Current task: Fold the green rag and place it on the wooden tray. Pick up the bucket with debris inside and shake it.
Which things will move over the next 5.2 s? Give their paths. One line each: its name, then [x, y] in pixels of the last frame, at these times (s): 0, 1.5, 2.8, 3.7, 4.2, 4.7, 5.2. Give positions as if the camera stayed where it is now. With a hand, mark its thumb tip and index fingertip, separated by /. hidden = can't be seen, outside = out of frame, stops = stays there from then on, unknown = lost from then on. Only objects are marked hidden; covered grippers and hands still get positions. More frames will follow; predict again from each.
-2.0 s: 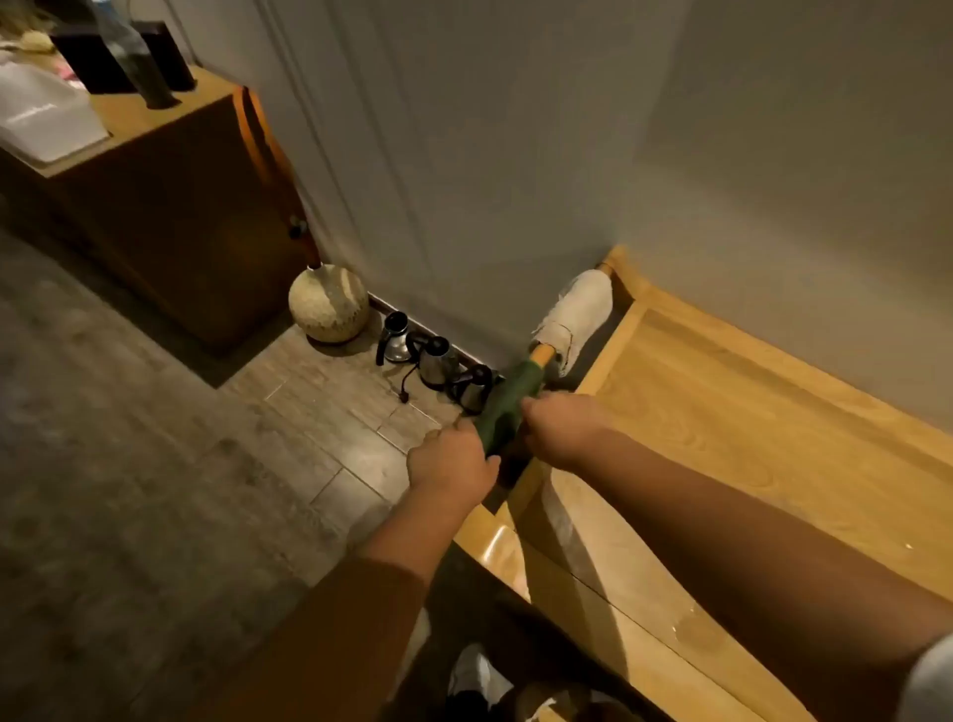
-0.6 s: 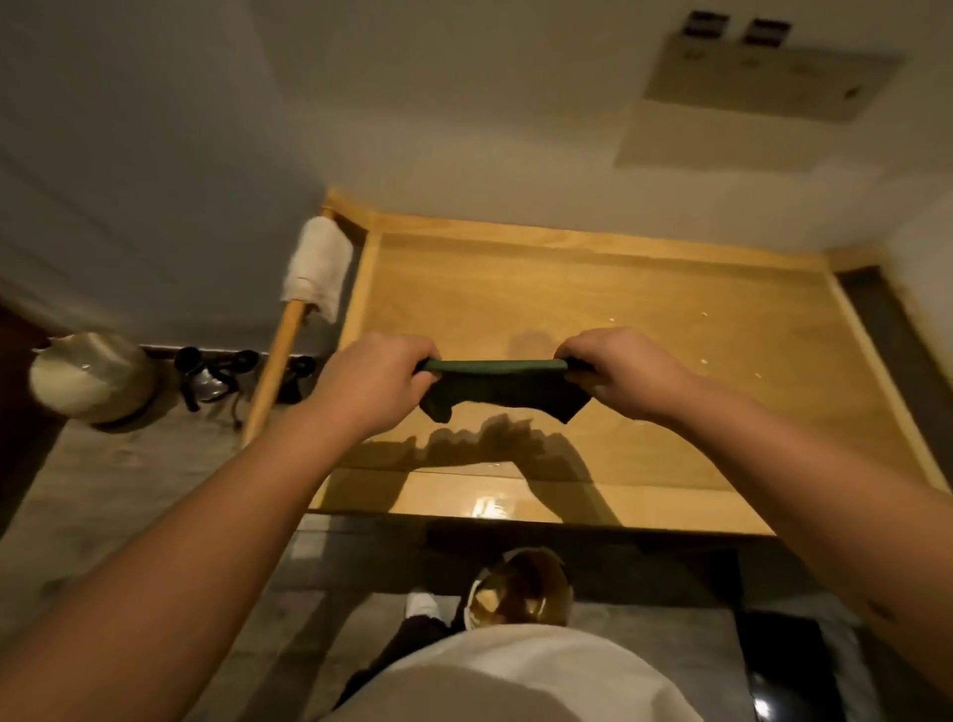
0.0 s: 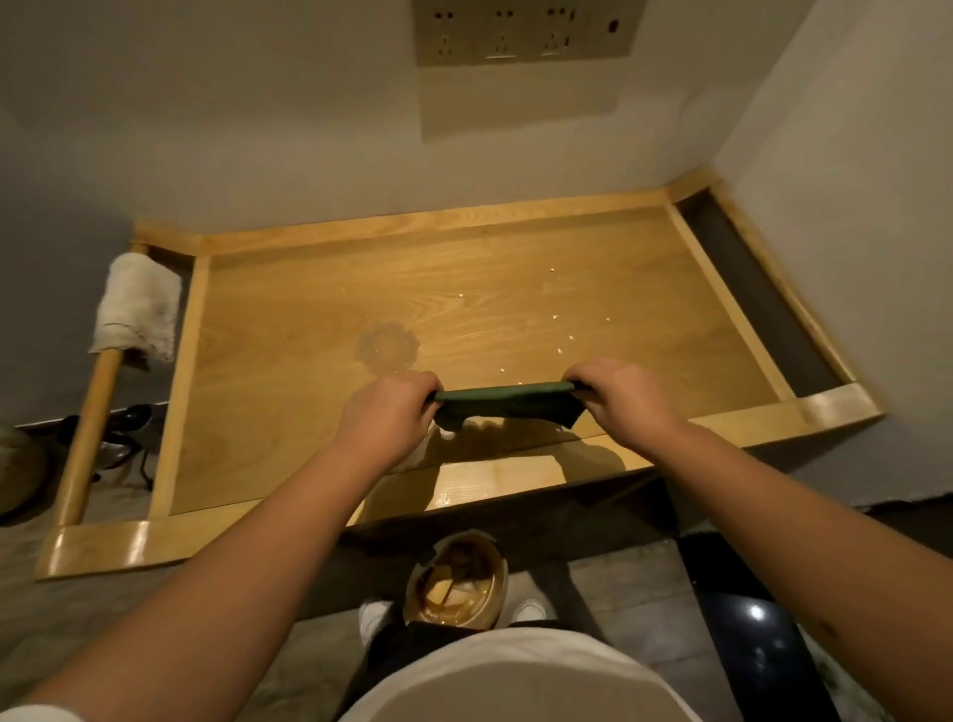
green rag: [508, 403] [494, 443] stops
beige plastic bucket with debris: [456, 584] [456, 584] [462, 578] [467, 618] [476, 593] [461, 587] [449, 578]
left hand: [436, 401]/[440, 392] [446, 599]/[422, 541] [425, 626]/[421, 593] [418, 649]/[420, 651] [492, 667]/[504, 687] [491, 650]/[506, 650] [440, 625]/[447, 634]
right hand: [578, 396]/[560, 381] [536, 602]/[522, 550] [474, 622]/[491, 595] [512, 629]/[518, 629] [520, 658]/[525, 654] [478, 656]/[480, 665] [504, 538]/[517, 536]

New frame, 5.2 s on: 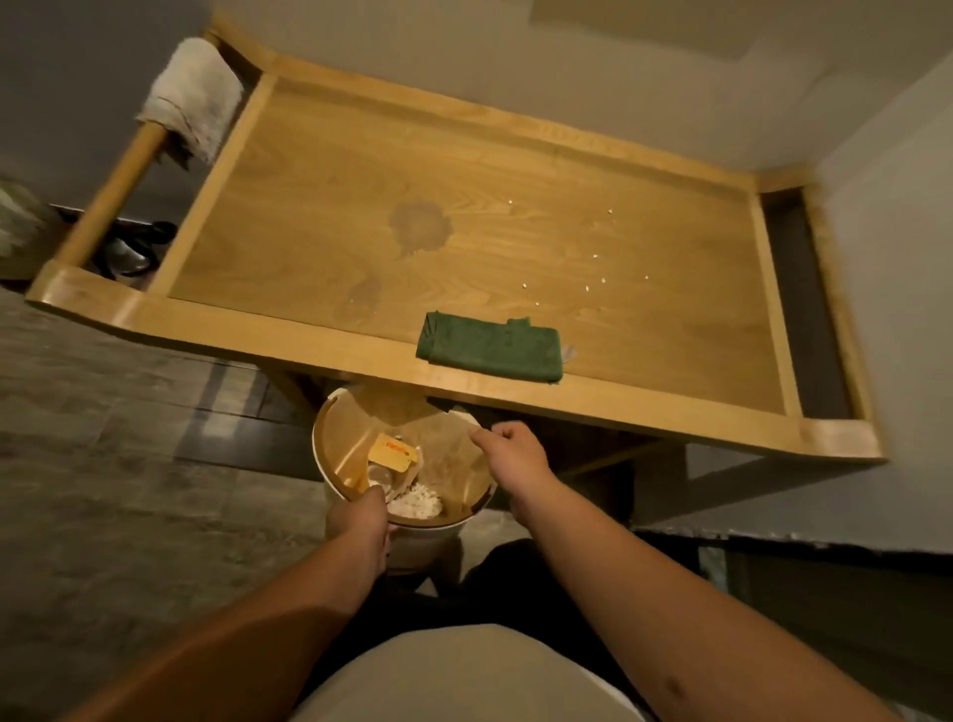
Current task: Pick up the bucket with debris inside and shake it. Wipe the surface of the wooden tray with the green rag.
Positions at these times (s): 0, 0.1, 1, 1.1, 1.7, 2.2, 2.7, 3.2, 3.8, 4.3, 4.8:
green rag: [490, 347] [490, 347] [461, 342] [465, 350] [513, 375] [592, 294] [650, 244] [616, 276] [563, 369] [562, 431] [586, 396]
beige plastic bucket with debris: [404, 462] [412, 458] [494, 456] [499, 457] [517, 452] [538, 445] [550, 445] [546, 447] [552, 447] [542, 452] [548, 443]
left hand: [381, 486]/[385, 499] [381, 492]/[378, 498] [488, 495]/[466, 498] [493, 494]/[473, 501] [493, 478]/[495, 491] [523, 465]/[534, 478] [536, 461]/[545, 474] [537, 461]/[541, 469] [540, 459]/[544, 471] [540, 463]/[543, 476] [539, 455]/[536, 472]
right hand: [470, 426]/[482, 433] [464, 404]/[479, 389] [500, 357]/[450, 340] [504, 357]/[460, 345] [530, 374]/[510, 369] [599, 274]/[581, 261] [674, 250]/[655, 232] [641, 295]/[620, 272] [595, 380]/[563, 365] [582, 433]/[548, 428] [582, 374]/[566, 364]

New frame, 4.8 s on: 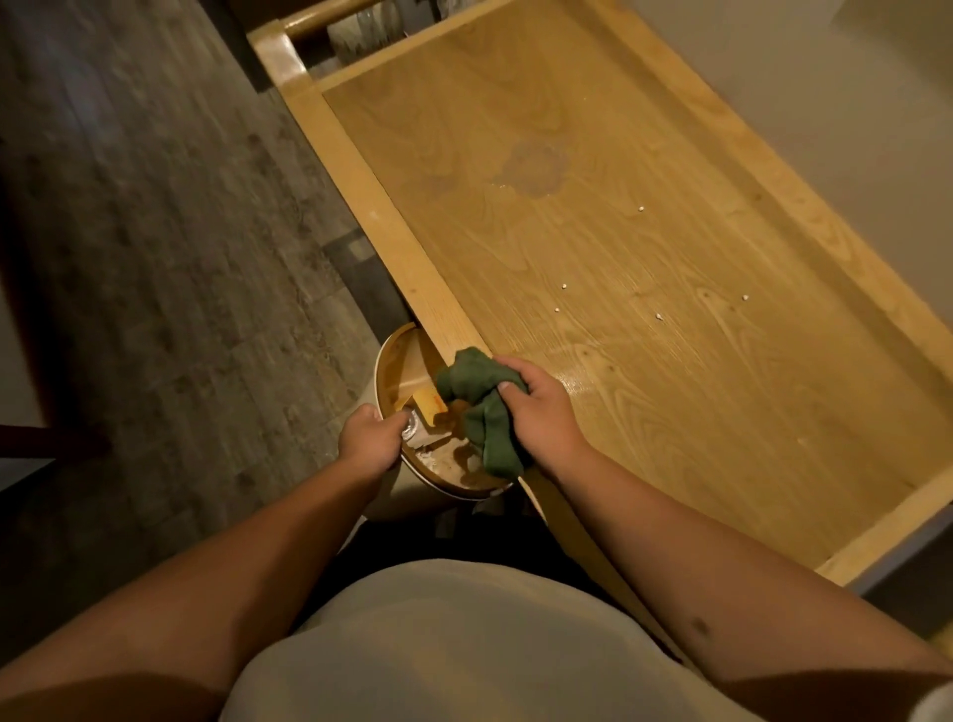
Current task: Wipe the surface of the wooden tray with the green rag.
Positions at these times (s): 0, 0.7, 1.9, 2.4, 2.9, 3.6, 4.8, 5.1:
green rag: [487, 408] [781, 257] [572, 328] [471, 377] [431, 440] [598, 292] [579, 243] [524, 284]
beige plastic bucket with debris: [432, 417] [435, 410] [433, 414] [428, 416] [409, 401] [425, 403] [424, 396] [422, 394]
left hand: [408, 413]/[397, 425] [416, 405]/[409, 412] [415, 409]/[411, 414] [404, 417]/[400, 423] [396, 415]/[391, 427] [402, 395]/[394, 412] [409, 395]/[403, 399] [403, 391]/[389, 407]
right hand: [502, 387]/[489, 361] [815, 243]/[819, 205] [570, 367]/[573, 322] [489, 416]/[467, 369] [443, 441]/[428, 420] [618, 273]/[607, 241] [590, 288]/[567, 240] [543, 332]/[515, 284]

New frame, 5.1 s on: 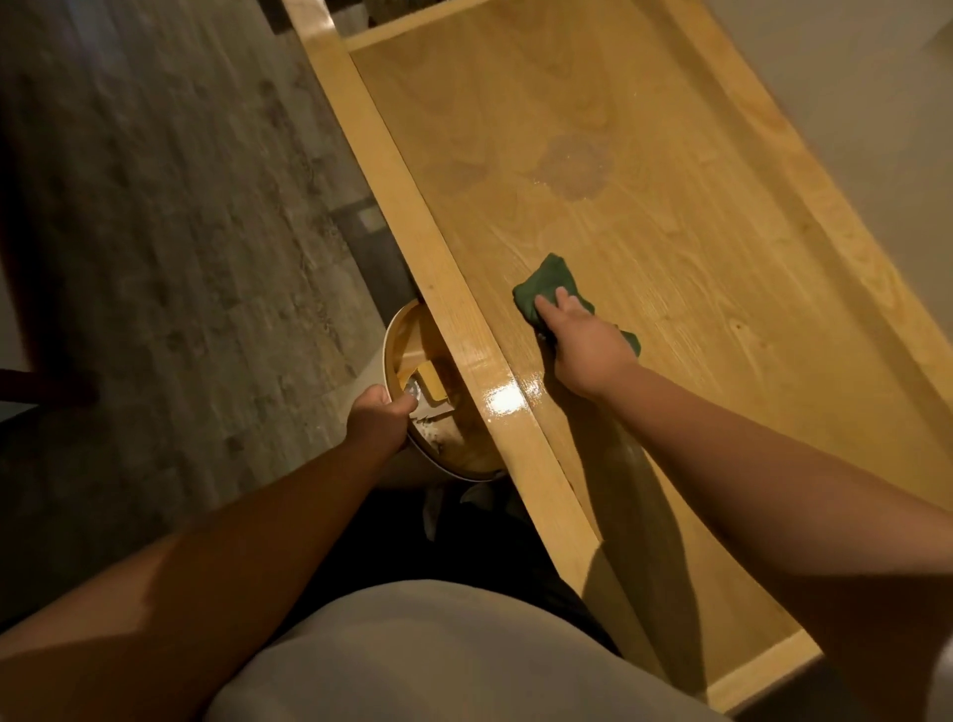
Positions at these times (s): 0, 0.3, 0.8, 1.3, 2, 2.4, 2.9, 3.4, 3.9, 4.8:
green rag: [552, 295] [474, 336] [389, 374] [445, 297] [643, 139] [618, 132] [551, 159] [462, 213] [382, 252] [460, 152]
beige plastic bucket with debris: [432, 399] [428, 397] [371, 343] [369, 310] [372, 280] [374, 279] [371, 279] [368, 282] [354, 280] [351, 264]
left hand: [413, 394]/[396, 408] [403, 390]/[391, 401] [362, 349]/[349, 361] [327, 309]/[322, 312] [349, 254]/[337, 284] [340, 261]/[331, 287] [344, 265]/[324, 278] [343, 269]/[332, 284] [342, 273]/[328, 281] [321, 258]/[320, 265]
right hand: [567, 348]/[543, 292] [491, 373]/[463, 334] [414, 373]/[399, 354] [470, 280]/[461, 253] [661, 109]/[656, 96] [619, 161]/[623, 128] [553, 192]/[553, 155] [466, 243]/[460, 209] [385, 288]/[372, 261] [472, 130]/[466, 113]

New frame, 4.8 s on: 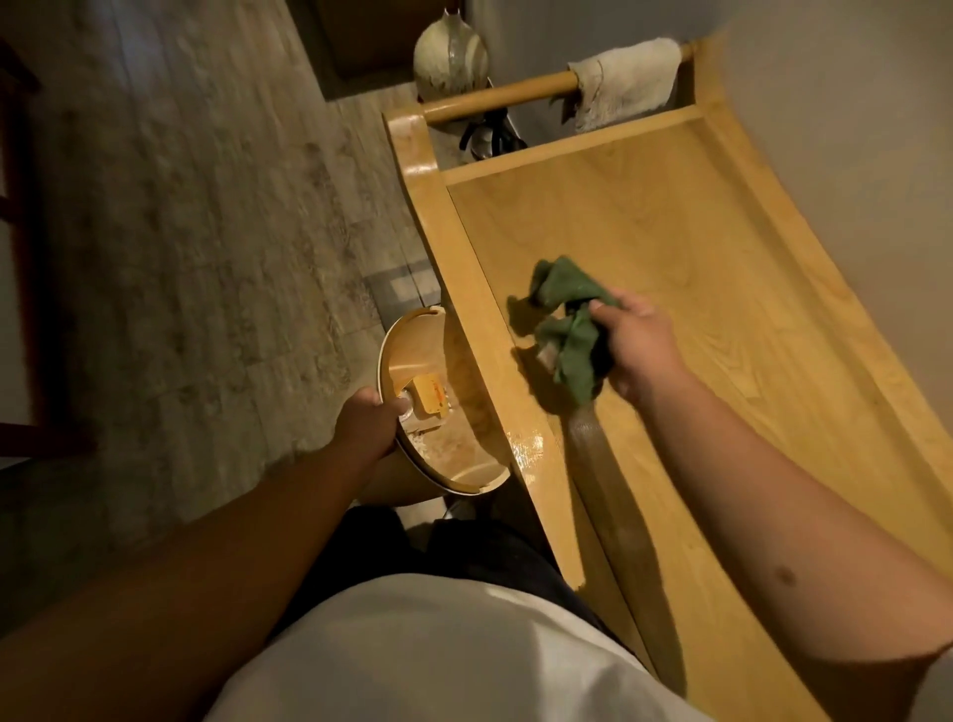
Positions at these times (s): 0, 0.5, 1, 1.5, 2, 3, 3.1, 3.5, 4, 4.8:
green rag: [573, 327] [619, 284] [533, 299] [432, 419] [502, 367] [577, 203] [553, 201] [418, 222] [356, 288] [406, 445]
beige plastic bucket with debris: [438, 405] [435, 398] [432, 398] [423, 385] [426, 388] [388, 329] [388, 326] [387, 315] [384, 315] [396, 379]
left hand: [410, 400]/[404, 401] [408, 386]/[390, 401] [403, 389]/[385, 398] [397, 391]/[390, 399] [389, 389]/[375, 398] [328, 294]/[325, 287] [326, 287]/[323, 285] [327, 276]/[330, 275] [321, 282]/[316, 282] [330, 381]/[329, 376]
right hand: [590, 311]/[584, 292] [625, 317]/[619, 286] [540, 335]/[528, 296] [446, 404]/[425, 391] [519, 340]/[506, 319] [561, 236]/[572, 204] [537, 230]/[550, 199] [415, 255]/[411, 222] [372, 282]/[367, 265] [430, 443]/[427, 418]

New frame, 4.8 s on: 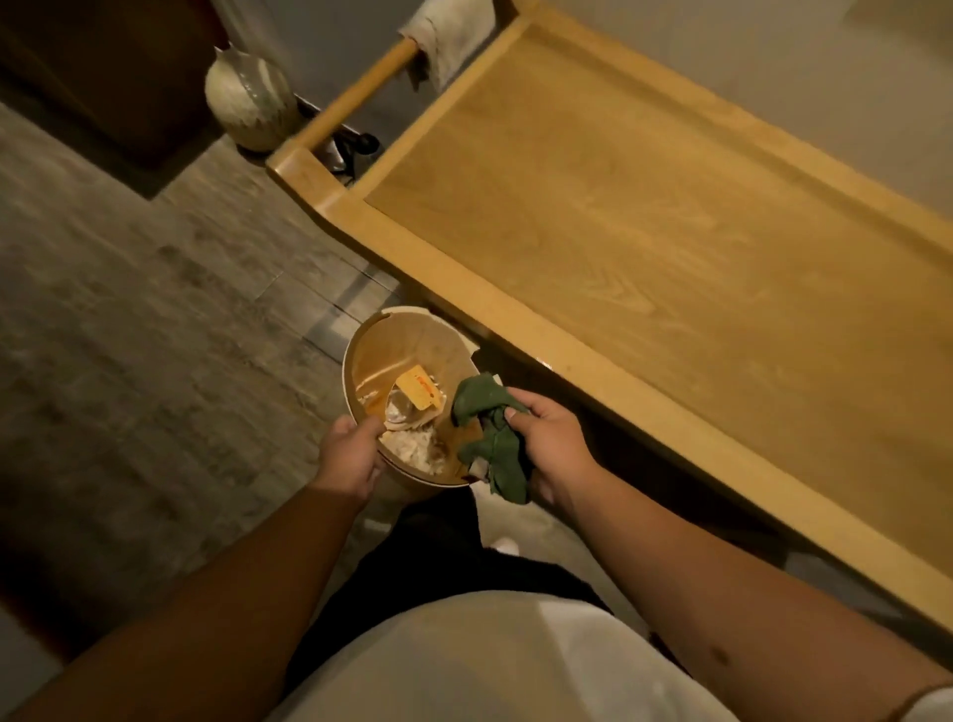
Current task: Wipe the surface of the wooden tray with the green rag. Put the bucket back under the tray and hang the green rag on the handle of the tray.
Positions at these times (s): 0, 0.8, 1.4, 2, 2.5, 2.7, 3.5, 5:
green rag: [493, 430] [558, 528] [522, 478] [504, 464] [504, 473] [492, 435] [407, 144] [344, 109]
beige plastic bucket with debris: [415, 397] [481, 459] [467, 449] [460, 475] stops
left hand: [383, 427]/[378, 423] [461, 469]/[460, 461] [458, 475]/[459, 473] [431, 476]/[425, 475] [483, 497]/[480, 470] [472, 458]/[469, 438] [361, 100]/[364, 102] [317, 118]/[326, 127]
right hand: [510, 415]/[495, 396] [568, 524]/[570, 504] [528, 478]/[526, 464] [515, 473]/[511, 451] [511, 478]/[495, 448] [507, 453]/[488, 417] [438, 171]/[438, 156] [347, 126]/[351, 118]

